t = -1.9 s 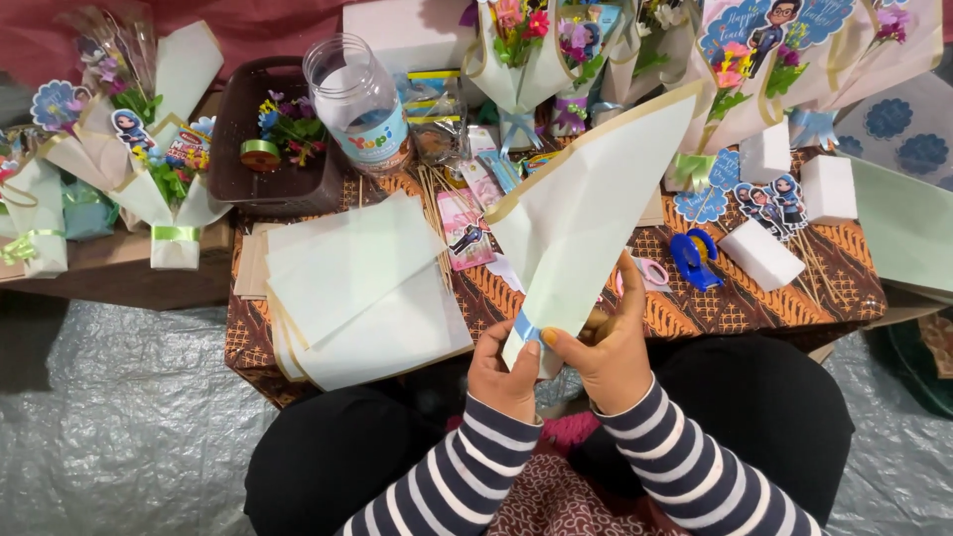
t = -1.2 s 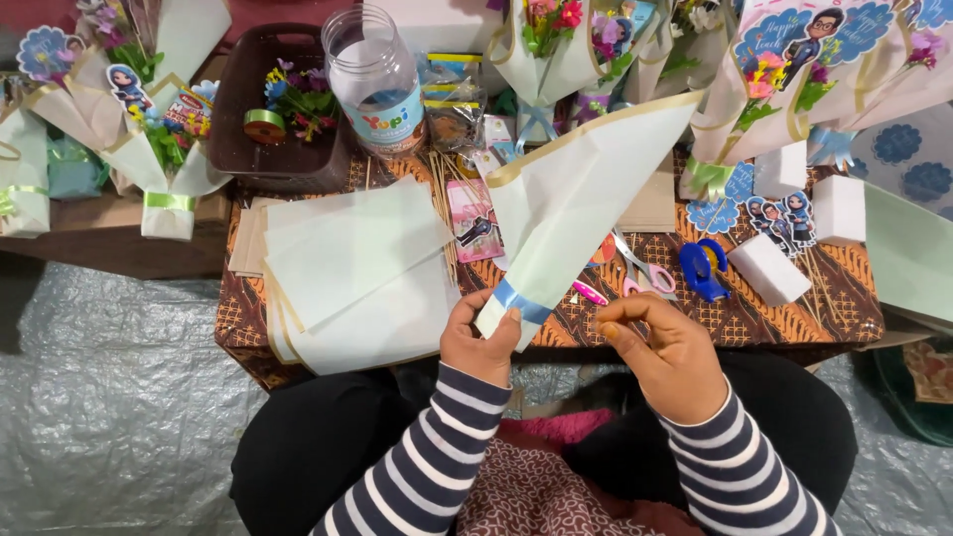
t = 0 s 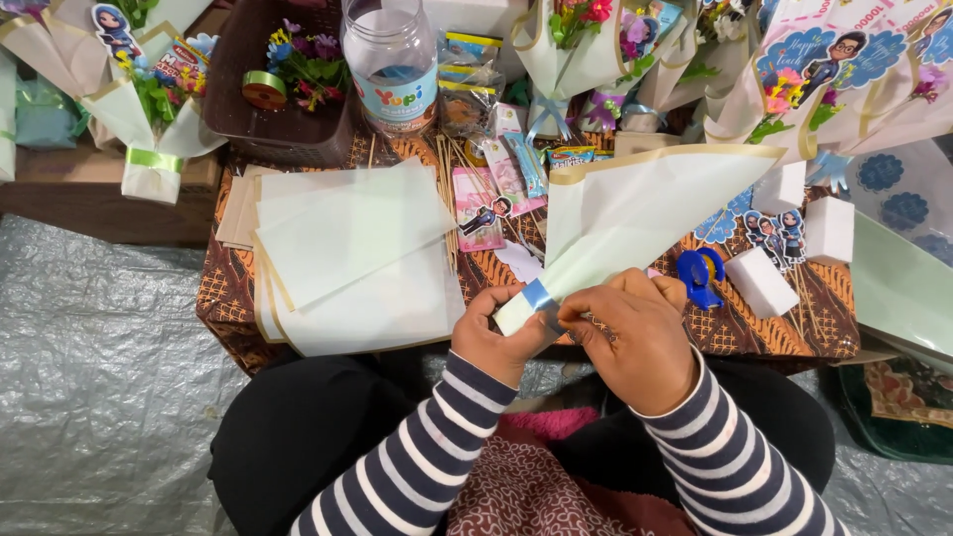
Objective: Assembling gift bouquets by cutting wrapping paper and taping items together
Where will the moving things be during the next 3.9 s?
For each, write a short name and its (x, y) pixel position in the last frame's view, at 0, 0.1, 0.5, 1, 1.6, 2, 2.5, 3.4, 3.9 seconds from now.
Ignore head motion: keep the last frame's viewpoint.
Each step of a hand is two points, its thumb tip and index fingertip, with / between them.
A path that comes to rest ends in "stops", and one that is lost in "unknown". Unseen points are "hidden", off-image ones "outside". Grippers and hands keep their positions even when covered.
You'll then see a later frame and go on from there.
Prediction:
pale green paper bouquet wrap with blue band: (618, 223) (619, 223) (617, 224) (615, 220) (600, 213) (624, 227) (602, 206) (559, 226) (539, 239)
left hand: (543, 317)/(522, 295) (544, 317)/(523, 295) (545, 316)/(523, 294) (545, 314)/(525, 295) (527, 305)/(515, 294) (536, 323)/(525, 296) (539, 327)/(512, 294) (560, 345)/(536, 317) (546, 358)/(515, 325)
right hand: (563, 320)/(563, 315) (563, 317)/(560, 314) (557, 314)/(553, 314) (561, 311)/(550, 312) (572, 324)/(536, 302) (594, 339)/(550, 302) (588, 332)/(585, 299) (574, 336)/(575, 317) (547, 352)/(575, 312)

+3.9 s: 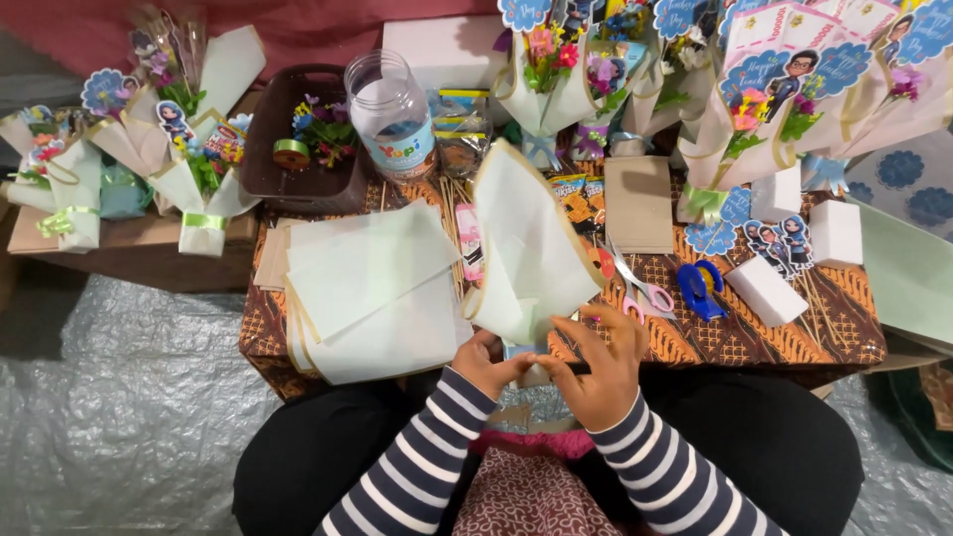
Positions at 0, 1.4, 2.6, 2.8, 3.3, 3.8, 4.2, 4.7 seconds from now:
pale green paper bouquet wrap with blue band: (529, 256) (399, 252) stops
pink-handled scissors: (634, 286) (614, 272) (630, 296) (636, 301) (650, 313) (639, 341) (640, 338) (649, 324)
light blue ribbon piece: hidden (548, 282) (559, 304) (558, 299) (570, 303) (581, 303) (578, 314) (574, 319)
left hand: (544, 364)/(518, 336) (407, 310)/(353, 305) (525, 321)/(536, 302) (542, 332)/(534, 320) (560, 304)/(550, 291) (565, 307)/(567, 303) (561, 334)/(565, 324) (555, 349)/(556, 342)
right hand: (533, 354)/(555, 316) (622, 301)/(621, 275) (637, 329)/(652, 302) (642, 337)/(658, 309) (666, 356)/(672, 330) (651, 364)/(642, 353) (655, 356)/(644, 353) (663, 339)/(653, 344)

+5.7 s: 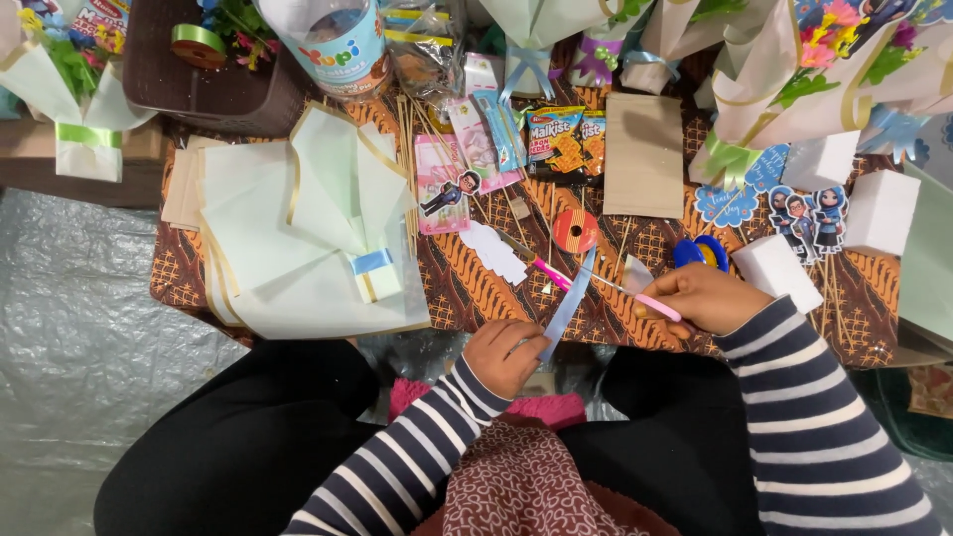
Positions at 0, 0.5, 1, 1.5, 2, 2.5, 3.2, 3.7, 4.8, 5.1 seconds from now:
pink-handled scissors: (634, 296) (643, 291) (638, 294) (637, 296) (636, 301) (635, 309) (636, 310) (648, 320) (644, 267) (644, 267)
light blue ribbon piece: (566, 310) (569, 310) (568, 312) (566, 313) (566, 315) (563, 318) (564, 320) (554, 316) (541, 381) (515, 385)
left hand: (542, 359)/(549, 336) (543, 357)/(546, 345) (542, 360)/(545, 346) (539, 359)/(541, 346) (539, 358)/(542, 347) (540, 361)/(540, 348) (538, 361)/(542, 347) (532, 358)/(533, 345) (520, 376)/(525, 357) (508, 363)/(511, 360)
right hand: (646, 311)/(635, 319) (649, 304)/(649, 319) (646, 304)/(647, 321) (648, 306)/(646, 323) (649, 310)/(640, 324) (654, 319)/(638, 329) (654, 321)/(637, 329) (663, 334)/(645, 329) (549, 376)/(551, 370) (534, 378)/(523, 382)

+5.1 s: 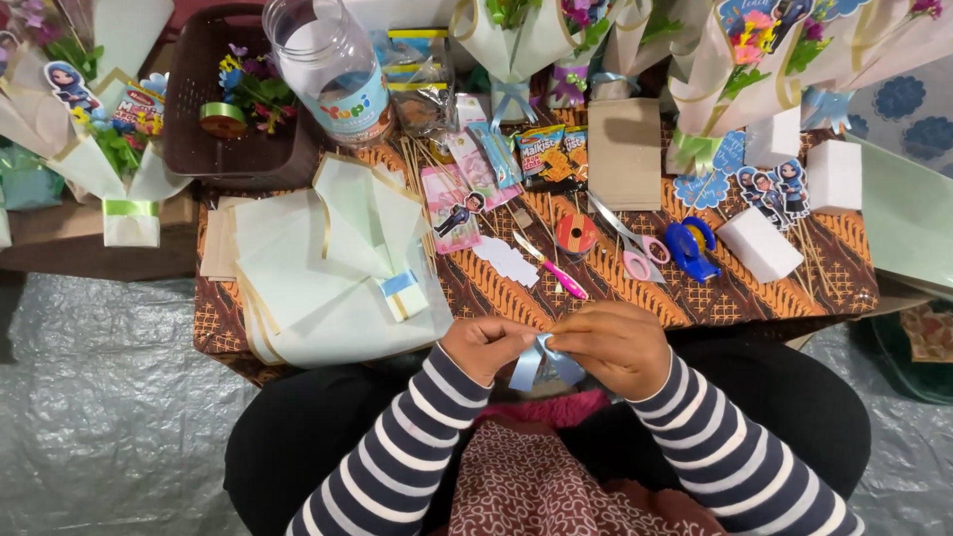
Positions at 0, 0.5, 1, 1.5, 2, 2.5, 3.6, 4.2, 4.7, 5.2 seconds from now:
light blue ribbon piece: (542, 351) (532, 330) (537, 335) (535, 350) (536, 353) (538, 355) (524, 328) (541, 353) (540, 356) (527, 321)
left hand: (532, 337)/(534, 335) (532, 329)/(528, 323) (541, 334)/(532, 319) (538, 335)/(530, 328) (534, 338)/(531, 336) (534, 342)/(533, 338) (512, 316)/(511, 315) (533, 337)/(535, 330) (534, 343)/(536, 339) (512, 310)/(513, 306)
right hand: (558, 339)/(550, 343) (547, 333)/(541, 327) (549, 340)/(544, 321) (549, 337)/(546, 334) (550, 342)/(547, 339) (552, 340)/(550, 342) (532, 367)/(537, 360) (547, 336)/(543, 331) (552, 333)/(548, 338) (639, 261)/(646, 237)

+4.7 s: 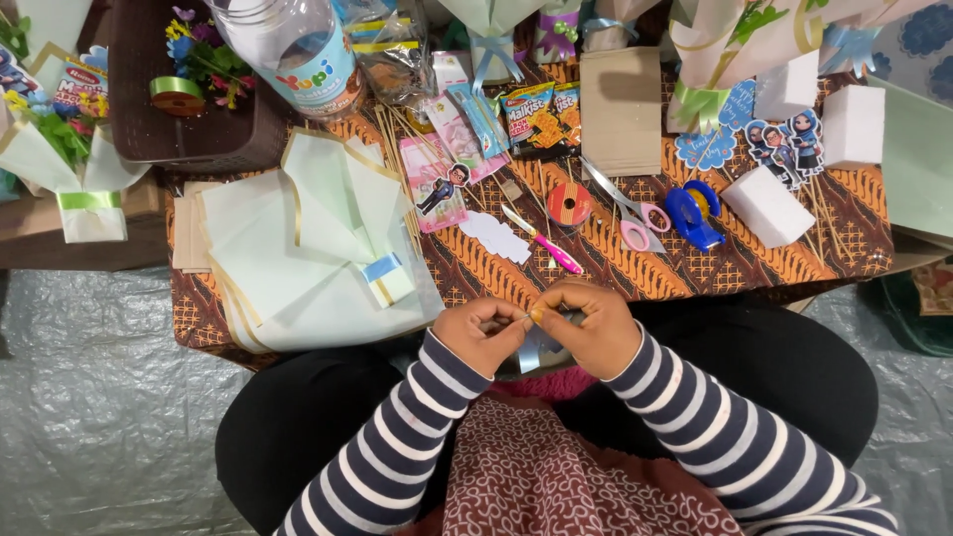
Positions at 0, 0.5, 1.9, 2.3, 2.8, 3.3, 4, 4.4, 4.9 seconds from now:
pink-handled scissors: (628, 211) (625, 201) (627, 277) (545, 357) (540, 358) (540, 359) (542, 361) (563, 365) (559, 379)
light blue ribbon piece: (530, 341) (516, 303) (440, 310) (435, 303) (436, 304) (437, 306) (434, 307) (429, 321) (447, 334)
left hand: (524, 327)/(525, 323) (499, 292)/(501, 287) (423, 301)/(404, 303) (411, 294)/(395, 297) (416, 296)/(400, 301) (418, 298)/(403, 301) (416, 299)/(400, 302) (405, 303)/(394, 306) (433, 318)/(416, 318)
right hand: (543, 315)/(538, 322) (638, 228)/(645, 202) (636, 302)/(620, 260) (566, 393)/(538, 352) (564, 397)/(535, 361) (562, 396)/(535, 363) (564, 390)/(537, 366) (601, 407)/(565, 371) (596, 413)/(560, 381)

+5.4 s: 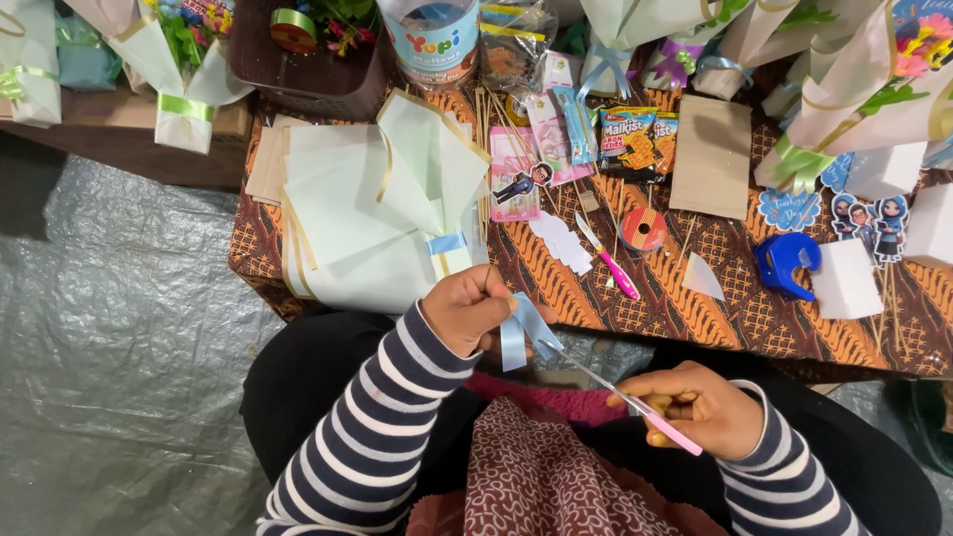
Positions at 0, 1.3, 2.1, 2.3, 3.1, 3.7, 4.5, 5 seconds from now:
pink-handled scissors: (621, 395) (619, 391) (598, 390) (597, 390) (596, 387) (607, 387) (620, 399) (618, 399)
light blue ribbon piece: (523, 325) (510, 283) (517, 286) (516, 284) (513, 282) (495, 274) (530, 310) (530, 312)
left hand: (513, 308)/(495, 305) (489, 269)/(473, 275) (500, 290)/(484, 295) (500, 290)/(480, 294) (494, 291)/(478, 296) (472, 278)/(456, 282) (515, 308)/(497, 309) (513, 310)/(495, 312)
right hand: (645, 441)/(613, 400) (635, 438)/(604, 400) (600, 427)/(579, 395) (598, 426)/(578, 394) (597, 425)/(577, 394) (617, 431)/(591, 396) (635, 439)/(604, 405) (633, 439)/(604, 404)

